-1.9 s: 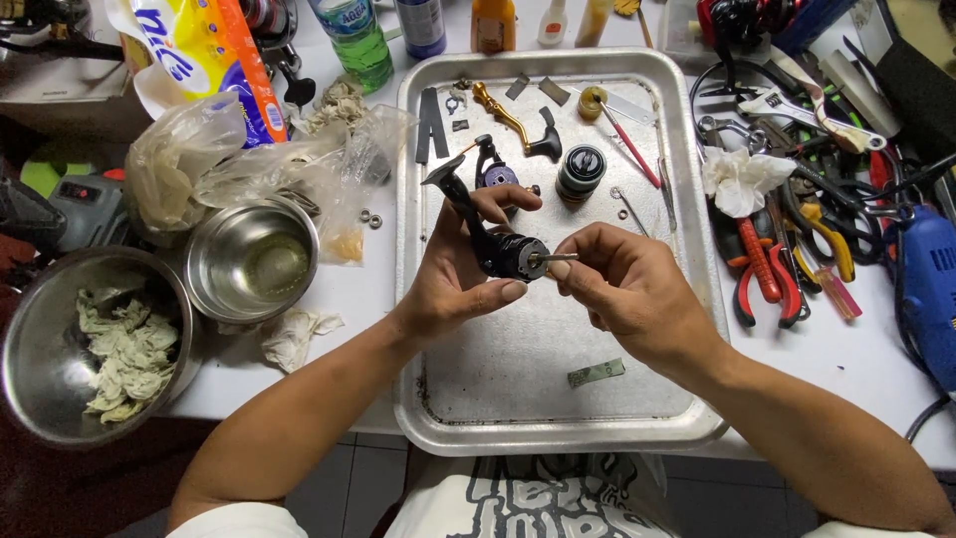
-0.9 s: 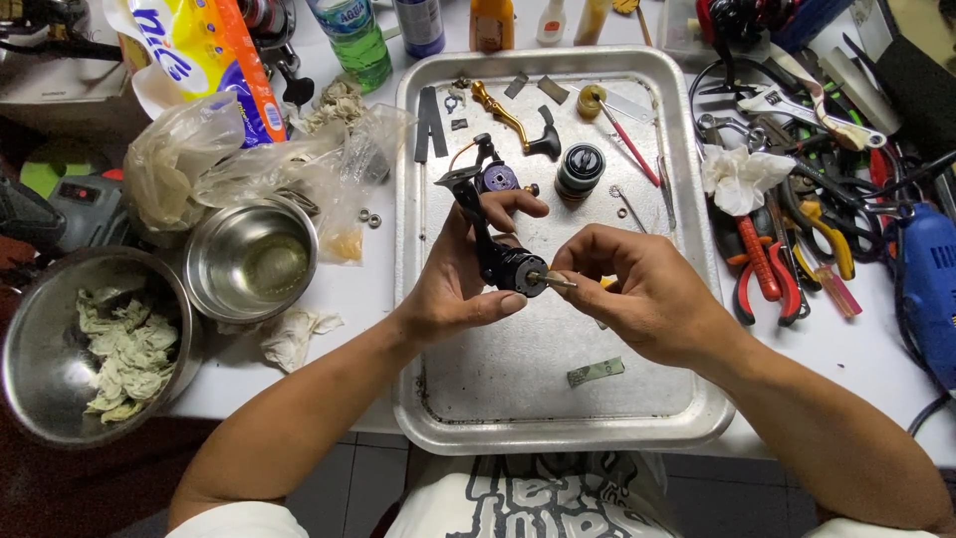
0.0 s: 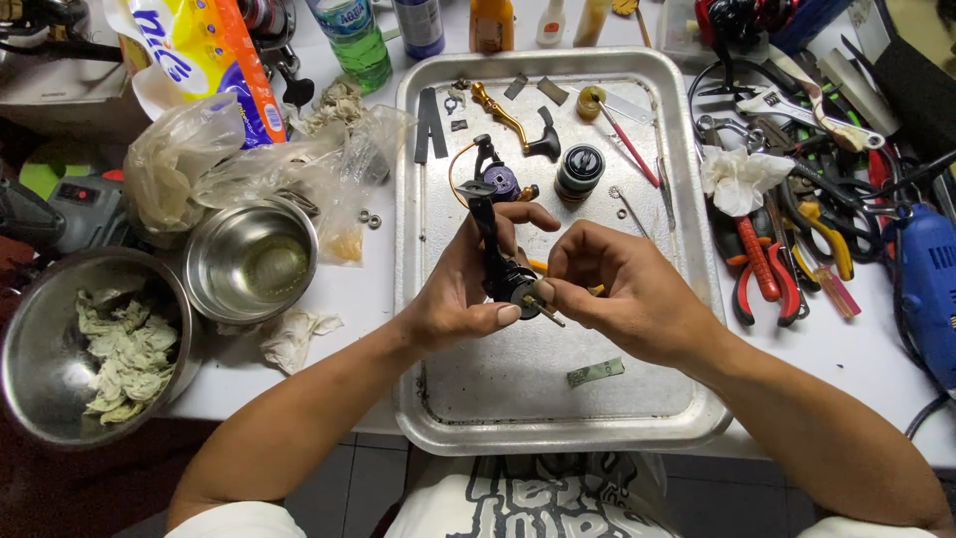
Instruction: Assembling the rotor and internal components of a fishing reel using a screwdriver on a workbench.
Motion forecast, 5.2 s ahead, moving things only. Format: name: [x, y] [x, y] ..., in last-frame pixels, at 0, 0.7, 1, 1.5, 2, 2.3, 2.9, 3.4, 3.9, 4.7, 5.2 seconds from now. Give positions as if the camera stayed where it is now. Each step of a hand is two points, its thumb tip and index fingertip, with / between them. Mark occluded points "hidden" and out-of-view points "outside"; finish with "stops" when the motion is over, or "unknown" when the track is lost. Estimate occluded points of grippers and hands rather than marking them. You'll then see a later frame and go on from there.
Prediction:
round metal retainer plate: [527, 297] [525, 290] [520, 289] [526, 297] [529, 295] [529, 297] [525, 298] [536, 288] [546, 293] stops
left hand: [519, 314]/[511, 251] [508, 296]/[517, 242] [498, 287]/[517, 243] [502, 288]/[525, 250] [510, 288]/[537, 260] [509, 283]/[539, 253] [504, 288]/[527, 264] [514, 281]/[537, 253] [522, 286]/[535, 252] [526, 288]/[548, 200] [527, 287]/[544, 235]
right hand: [539, 289]/[547, 285] [539, 293]/[541, 279] [543, 293]/[541, 275] [545, 304]/[544, 278] [548, 304]/[547, 276] [550, 300]/[548, 276] [548, 319]/[547, 275] [547, 319]/[537, 273] [553, 317]/[540, 276] [585, 301]/[562, 281] [583, 281]/[575, 285]

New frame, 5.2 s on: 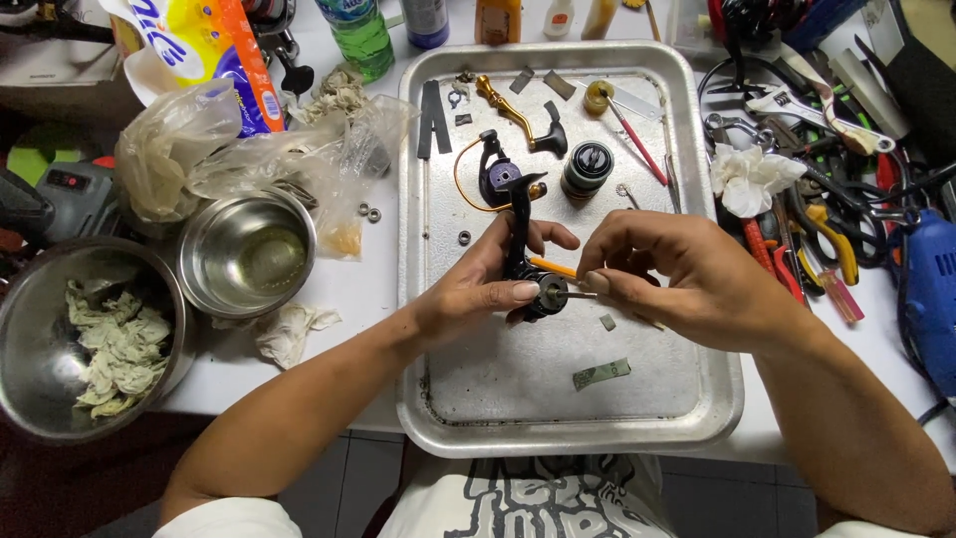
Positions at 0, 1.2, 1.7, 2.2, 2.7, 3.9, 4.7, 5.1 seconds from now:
black fishing reel body: [529, 282] [516, 264] [519, 269] [516, 262] [509, 295] [494, 300] [509, 287] [517, 289]
round metal retainer plate: [553, 293] [553, 276] [557, 284] [590, 273] [559, 271] [542, 266] [580, 305] [564, 315]
left hand: [533, 289]/[550, 235] [540, 290]/[517, 247] [539, 295]/[523, 242] [511, 248]/[515, 232] [543, 273]/[548, 263] [528, 263]/[560, 247] [509, 239]/[563, 242] [513, 241]/[565, 240]
right hand: [590, 283]/[582, 287] [565, 300]/[570, 278] [579, 288]/[577, 289] [621, 279]/[610, 269] [573, 284]/[577, 282] [556, 285]/[552, 283] [578, 322]/[579, 273] [566, 332]/[560, 281]

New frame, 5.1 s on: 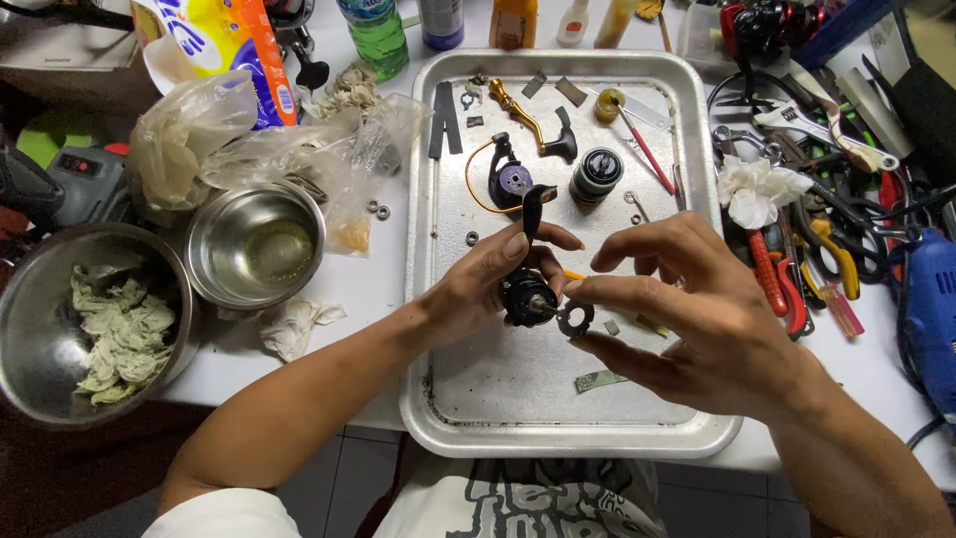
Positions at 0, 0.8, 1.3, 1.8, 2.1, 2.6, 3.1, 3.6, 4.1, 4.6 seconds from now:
black fishing reel body: [526, 290] [540, 305] [538, 308] [537, 307] [538, 297] [537, 290] [533, 280] [530, 287] [512, 285] [513, 315]
round metal retainer plate: [575, 317] [556, 321] [553, 326] [553, 328] [556, 318] [561, 311] [558, 296] [538, 302] [512, 302] [516, 325]
crumpled white tissue: [759, 190] [759, 190] [759, 190] [759, 190] [759, 190] [759, 190] [759, 190] [764, 182] [768, 176] [547, 275]
left hand: [525, 243]/[575, 244] [538, 325]/[581, 245] [536, 334]/[582, 254] [535, 343]/[591, 246] [538, 337]/[590, 241] [539, 327]/[581, 229] [540, 317]/[572, 219] [513, 286]/[568, 216] [527, 254]/[572, 236] [549, 289]/[566, 275]
right hand: [575, 334]/[573, 282] [566, 351]/[543, 291] [575, 337]/[563, 301] [574, 341]/[556, 315] [566, 332]/[559, 306] [557, 332]/[559, 300] [564, 316]/[555, 297] [644, 292]/[647, 189] [761, 185]/[778, 165] [562, 284]/[563, 256]

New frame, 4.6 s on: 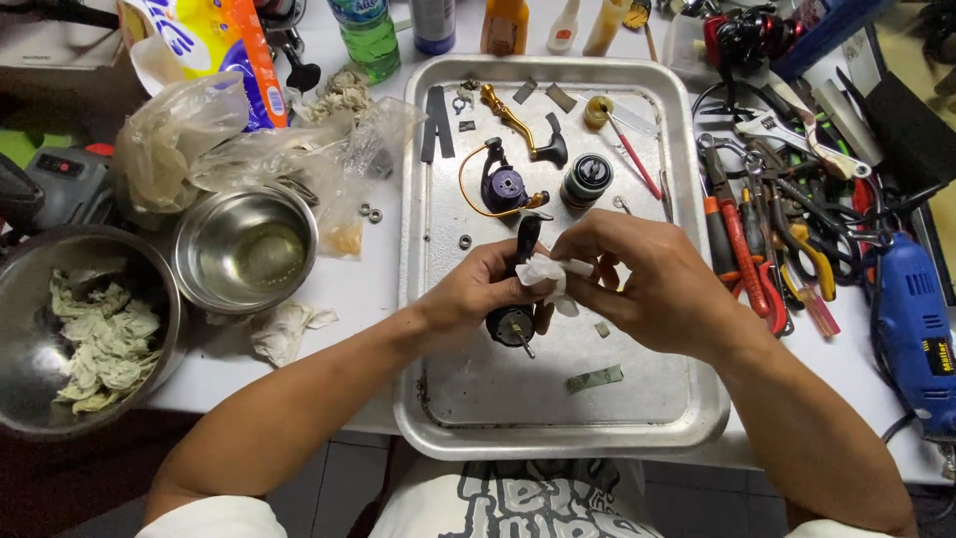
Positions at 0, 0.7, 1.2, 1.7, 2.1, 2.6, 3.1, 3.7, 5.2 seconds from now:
black fishing reel body: [511, 317] [515, 282] [530, 282] [523, 279] [524, 284] [529, 285] [527, 291] [527, 288] [523, 310]
round metal retainer plate: [514, 327] [522, 294] [543, 296] [538, 298] [538, 301] [543, 297] [541, 309] [536, 304] [528, 321]
crumpled white tissue: [545, 278] [648, 212] [821, 209] [821, 209] [821, 209] [821, 209] [821, 209] [821, 209] [565, 257]
left hand: [547, 291]/[562, 278] [531, 244]/[558, 246] [529, 300]/[561, 240] [534, 308]/[558, 239] [535, 307]/[558, 244] [522, 303]/[556, 240] [528, 321]/[536, 273] [525, 325]/[537, 267] [565, 277]/[571, 260]
right hand: [559, 287]/[561, 259] [664, 212]/[669, 201] [688, 218]/[685, 206] [553, 296]/[553, 269] [552, 298]/[551, 270] [561, 298]/[555, 263] [553, 311]/[543, 274] [547, 306]/[537, 267] [582, 281]/[574, 251]

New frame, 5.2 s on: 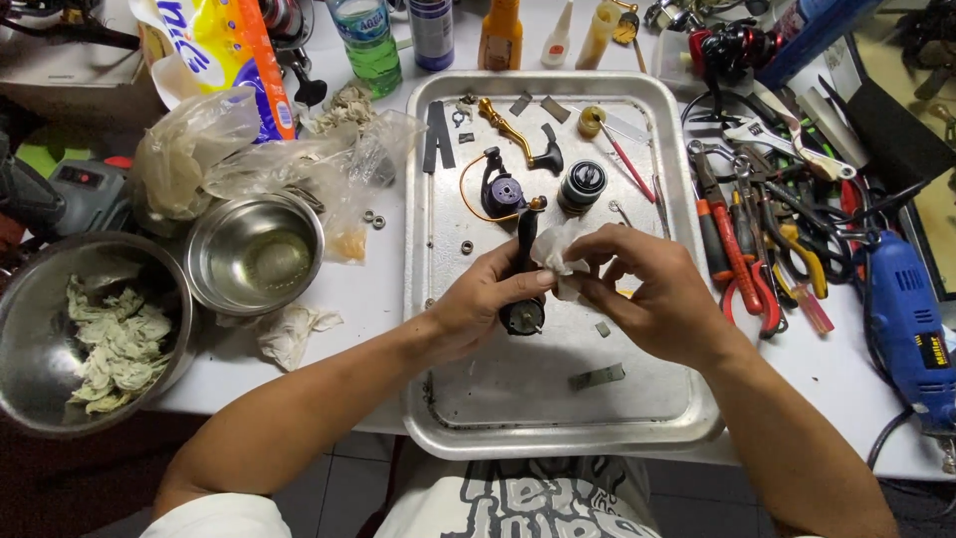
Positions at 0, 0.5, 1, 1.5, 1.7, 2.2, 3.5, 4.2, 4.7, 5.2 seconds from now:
black fishing reel body: [521, 306] [520, 302] [450, 218] [412, 191] [409, 190] [448, 224] [507, 258] [503, 260] [511, 266] [512, 264]
round metal retainer plate: [526, 317] [521, 316] [449, 214] [413, 188] [410, 187] [454, 230] [534, 271] [531, 274] [526, 273] [524, 268]
crumpled white tissue: [559, 251] [558, 252] [772, 192] [787, 198] stops
tiny dark screw: hidden hidden [518, 254] [518, 254] [518, 254] [518, 260] hidden hidden [541, 270] [538, 264]
left hand: [560, 274]/[566, 258] [551, 260]/[560, 261] [444, 173]/[473, 194] [383, 131]/[432, 149] [376, 130]/[428, 148] [420, 157]/[471, 179] [528, 288]/[528, 218] [527, 288]/[525, 222] [518, 280]/[532, 226] [518, 278]/[536, 228]
right hand: [577, 279]/[568, 249] [570, 267]/[568, 245] [782, 175]/[797, 169] [550, 255]/[545, 240] [532, 252]/[526, 239] [529, 257]/[523, 250] [565, 289]/[557, 288] [552, 285]/[553, 282] [547, 279]/[549, 255] [543, 275]/[546, 252]

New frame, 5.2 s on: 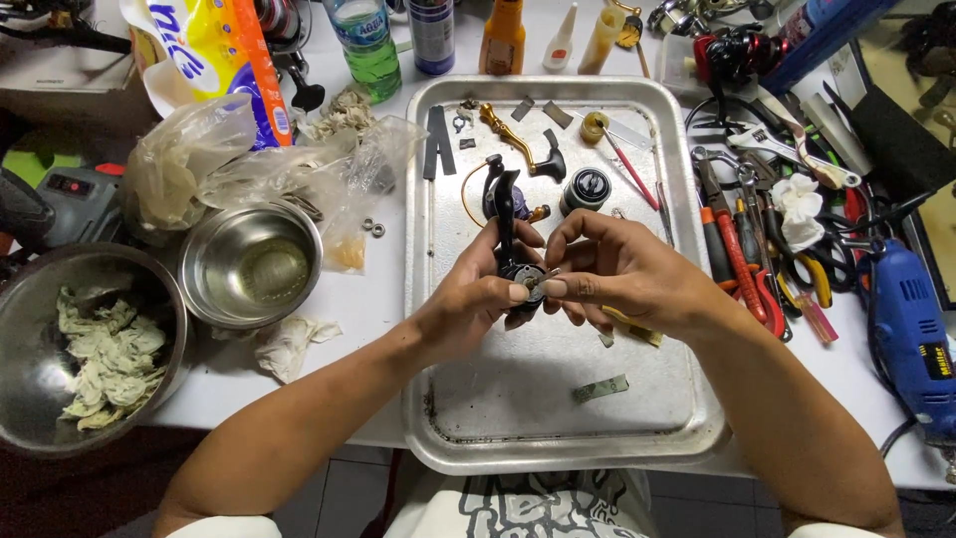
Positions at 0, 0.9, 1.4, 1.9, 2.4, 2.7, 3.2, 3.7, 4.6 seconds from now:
black fishing reel body: [517, 278] [521, 280] [513, 271] [488, 245] [488, 242] [488, 244] [491, 244] [510, 268] [505, 265]
round metal retainer plate: [529, 282] [530, 286] [517, 274] [490, 245] [492, 238] [492, 243] [497, 244] [514, 268] [509, 265]
yellow and orange screwdriver: [624, 318] [624, 318] [624, 318] [624, 318] [600, 311] [599, 305] [675, 277] [666, 274] [659, 250]
left hand: [523, 294]/[540, 240] [516, 298]/[542, 253] [503, 286]/[533, 237] [474, 257]/[509, 212] [476, 249]/[498, 204] [477, 257]/[503, 206] [483, 259]/[506, 207] [502, 275]/[537, 234] [499, 277]/[529, 227]
right hand: [549, 290]/[551, 266] [555, 284]/[548, 266] [802, 159]/[864, 148] [793, 210]/[799, 222] [619, 320]/[621, 283] [622, 311]/[627, 293] [714, 277]/[717, 231] [683, 276]/[674, 234] [682, 259]/[676, 213]

